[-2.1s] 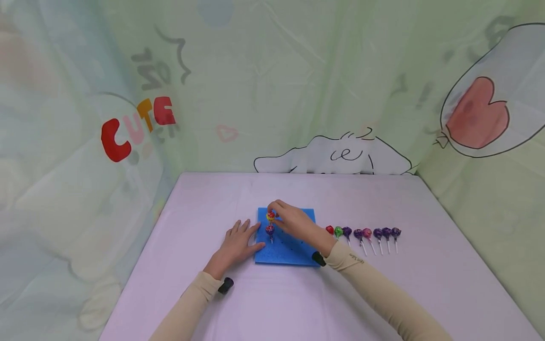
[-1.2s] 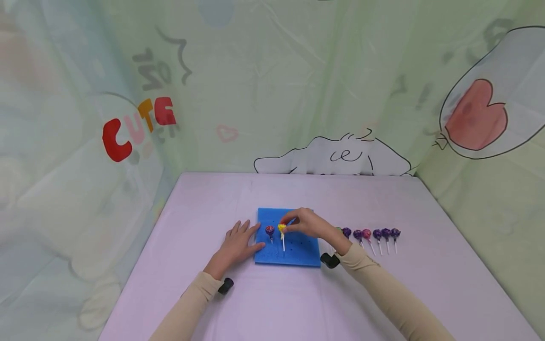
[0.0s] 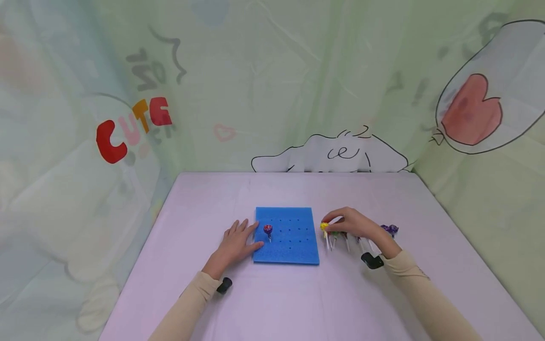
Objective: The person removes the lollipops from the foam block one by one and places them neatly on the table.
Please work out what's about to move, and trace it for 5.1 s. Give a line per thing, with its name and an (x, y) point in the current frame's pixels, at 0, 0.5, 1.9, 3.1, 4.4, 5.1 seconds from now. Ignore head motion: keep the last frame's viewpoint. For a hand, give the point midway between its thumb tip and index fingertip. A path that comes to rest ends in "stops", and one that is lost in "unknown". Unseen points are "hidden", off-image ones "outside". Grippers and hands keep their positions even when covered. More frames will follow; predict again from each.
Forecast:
yellow lollipop: (324, 227) (351, 228) (400, 225) (404, 229) hidden (405, 231)
right hand: (337, 226) (362, 227) (411, 225) (414, 227) (381, 224) (350, 229)

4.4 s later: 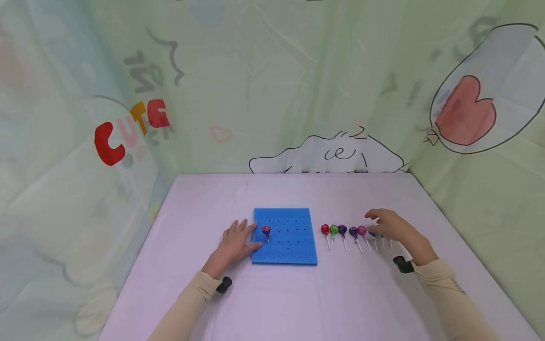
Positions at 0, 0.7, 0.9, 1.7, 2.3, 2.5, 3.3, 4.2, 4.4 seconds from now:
purple lollipop with red top: (267, 230) (267, 230) (267, 230) (267, 230) (266, 230) (266, 230) (269, 226) (285, 229) (294, 228)
right hand: (378, 223) (347, 229) (339, 230) (292, 232) (277, 230) (277, 230) (280, 226) (296, 229) (305, 227)

